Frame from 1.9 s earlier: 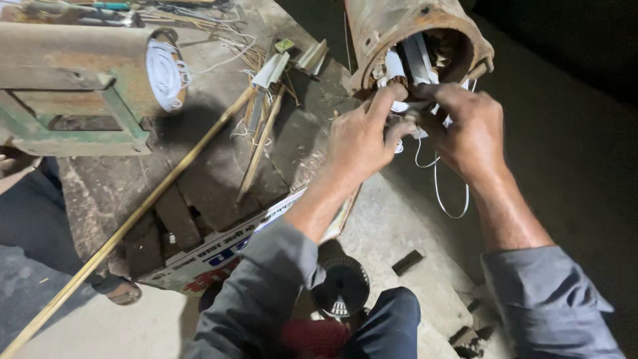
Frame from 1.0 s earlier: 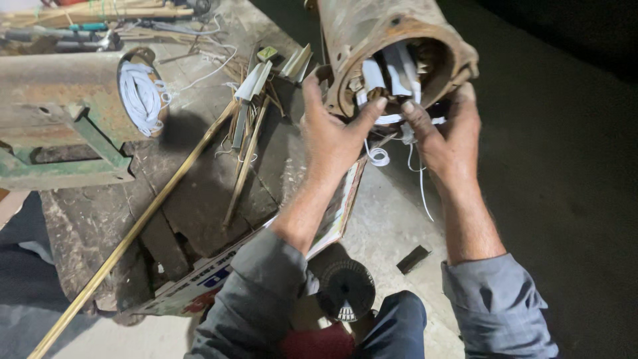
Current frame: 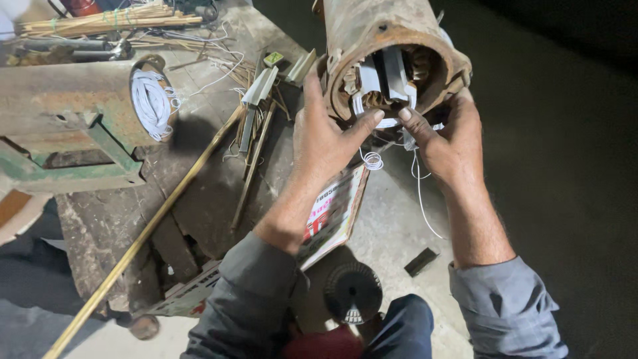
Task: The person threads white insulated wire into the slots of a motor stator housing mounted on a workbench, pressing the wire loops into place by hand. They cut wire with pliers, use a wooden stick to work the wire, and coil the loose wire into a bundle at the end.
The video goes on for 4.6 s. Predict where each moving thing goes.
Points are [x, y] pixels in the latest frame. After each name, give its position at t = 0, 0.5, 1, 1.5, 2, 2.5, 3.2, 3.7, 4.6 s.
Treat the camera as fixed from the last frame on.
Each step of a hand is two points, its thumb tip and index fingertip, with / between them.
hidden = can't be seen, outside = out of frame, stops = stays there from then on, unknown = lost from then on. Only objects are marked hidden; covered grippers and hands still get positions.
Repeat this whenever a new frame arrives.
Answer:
teal-handled pliers: hidden [150, 210] [198, 206] [211, 216] [356, 202] [370, 196] [364, 176] [363, 212] [353, 357]
white plastic guide strip: [396, 74] [396, 74] [396, 74] [396, 74] [396, 74] hidden hidden [382, 125] [400, 227]
small white wire coil: [389, 122] [364, 136] stops
left hand: [376, 112]/[324, 60] [349, 133]/[298, 78] [214, 205]/[197, 193] [224, 189]/[209, 172] [376, 164]/[361, 112] [339, 104]/[406, 61] [359, 111]/[409, 45] stops
right hand: [398, 110]/[419, 86] [380, 119]/[407, 92] [366, 203]/[385, 203] [329, 246]/[344, 236] [330, 218]/[329, 198] [380, 200]/[363, 189] [399, 148]/[365, 155] [402, 192]/[370, 202] [350, 328]/[350, 321]

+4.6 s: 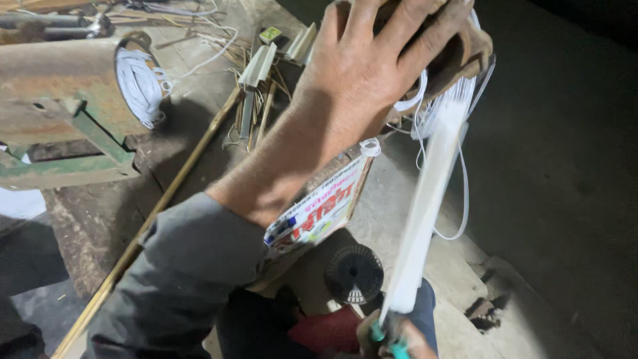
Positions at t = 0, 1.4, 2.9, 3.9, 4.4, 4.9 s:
teal-handled pliers: [389, 337] [333, 131] [328, 137] [318, 186] [303, 227] [319, 167]
white plastic guide strip: [424, 204] [298, 184] stops
left hand: [384, 85]/[452, 3] [376, 73]/outside [420, 83]/[444, 1] [399, 45]/outside [391, 66]/outside [452, 75]/[460, 13]
right hand: [375, 308]/[372, 301] [356, 120]/[335, 142] [337, 127]/[325, 127] [330, 126]/[312, 123] [295, 182]/[270, 176] [304, 168]/[292, 161]

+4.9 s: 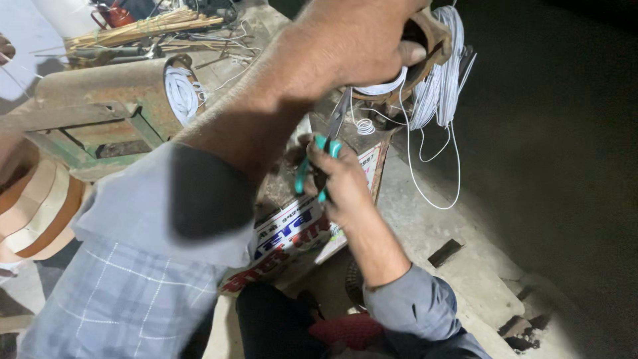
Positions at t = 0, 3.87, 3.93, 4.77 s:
teal-handled pliers: [325, 148] [295, 198] [297, 187] [281, 155]
white plastic guide strip: hidden [286, 145] [282, 155] [264, 131]
left hand: [426, 55]/[428, 5] [379, 34]/outside [365, 64]/[361, 17] outside
right hand: [312, 148]/[302, 143] [285, 204]/[286, 215] [289, 196]/[289, 206] [296, 173]/[292, 147]

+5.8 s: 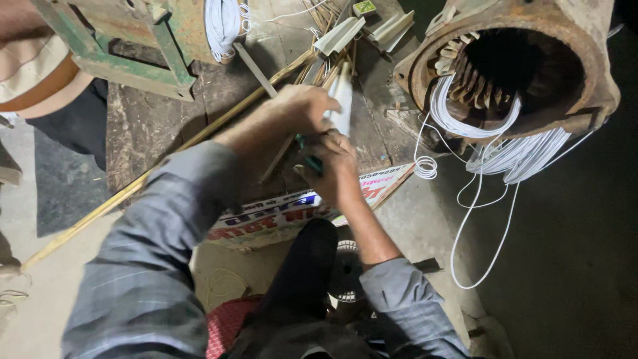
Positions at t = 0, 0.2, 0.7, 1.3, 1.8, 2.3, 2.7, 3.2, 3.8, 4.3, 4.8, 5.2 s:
teal-handled pliers: [306, 152] [289, 148] [284, 142] stops
white plastic guide strip: [255, 70] [237, 69] [245, 76] stops
short dark brown stick: hidden hidden hidden hidden [358, 132] [486, 140] [484, 117] [471, 113] [472, 111] [467, 101] [461, 98] [461, 98]
left hand: [330, 130]/[336, 110] [307, 130]/[311, 116] [319, 69]/[308, 63] [316, 63]/[307, 60] [337, 131]/[339, 118] [413, 93]/[396, 43] [458, 87]/[435, 37] [447, 89]/[432, 49] [449, 89]/[431, 54] [451, 91]/[432, 52] [446, 92]/[431, 45] [442, 91]/[434, 45]
right hand: [301, 169]/[305, 155] [310, 163]/[317, 155] [310, 160]/[318, 157] [313, 156]/[321, 157] [355, 158]/[373, 135] [487, 177]/[501, 175] [484, 152]/[493, 161] [459, 146]/[473, 160] [469, 149]/[480, 158] [463, 151]/[463, 153] [438, 146]/[442, 155] [441, 147]/[444, 155]

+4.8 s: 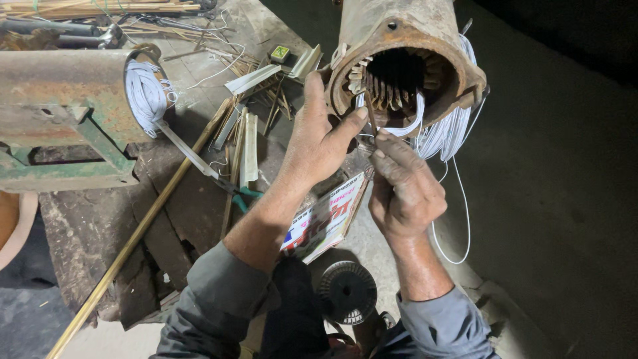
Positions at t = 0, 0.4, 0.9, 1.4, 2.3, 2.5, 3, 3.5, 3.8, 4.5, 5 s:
white plastic guide strip: [253, 80] [253, 80] [253, 80] [253, 80] [253, 80] [253, 80] [253, 80] [253, 80] [253, 80] [253, 80] [266, 75]
short dark brown stick: [371, 113] [371, 112] [369, 113] [370, 105] [319, 175] [298, 160] [292, 164] stops
short tan bamboo stick: hidden hidden hidden hidden hidden hidden hidden [271, 88] [297, 136] [313, 144] [313, 146]
left hand: [362, 109]/[336, 76] [358, 109]/[338, 75] [356, 113]/[333, 72] [348, 110]/[331, 68] [238, 93]/[236, 90] [249, 102]/[249, 98] [254, 95]/[255, 92] [252, 110]/[259, 106] [272, 162]/[280, 153] [250, 99]/[246, 87] [257, 95]/[260, 80]
right hand: [371, 154]/[377, 161] [374, 154]/[379, 160] [364, 155]/[371, 161] [359, 147]/[361, 150] [334, 170]/[342, 166] [322, 150]/[329, 145] [312, 155]/[322, 141] [306, 153]/[319, 126] [298, 181]/[308, 144] [321, 153]/[327, 151] [324, 160]/[331, 160]

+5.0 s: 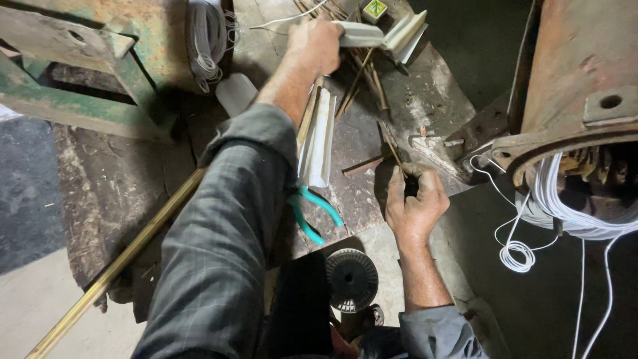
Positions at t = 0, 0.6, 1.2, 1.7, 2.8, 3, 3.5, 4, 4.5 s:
white plastic guide strip: [357, 35] [338, 53] [369, 133] stops
small green matchbox: [375, 10] [375, 10] [390, 21] [449, 75] [449, 75] [449, 75] [449, 75] [449, 75] hidden
short tan bamboo stick: [393, 148] [391, 150] [393, 150] [394, 155] [409, 181] [413, 188] hidden hidden hidden
thin yellow bamboo stick: hidden hidden hidden hidden hidden [327, 176] [421, 215] [485, 237] [555, 211]
left hand: [328, 52]/[337, 33] [320, 74]/[311, 57] [375, 108]/[356, 62] [293, 77]/[291, 77] unknown
right hand: [399, 168]/[407, 170] [398, 170]/[406, 171] [398, 169]/[407, 170] [399, 167]/[408, 170] [381, 182]/[404, 166] [330, 248]/[352, 231] [387, 290]/[399, 298] [431, 290]/[447, 308] [465, 268]/[484, 283]

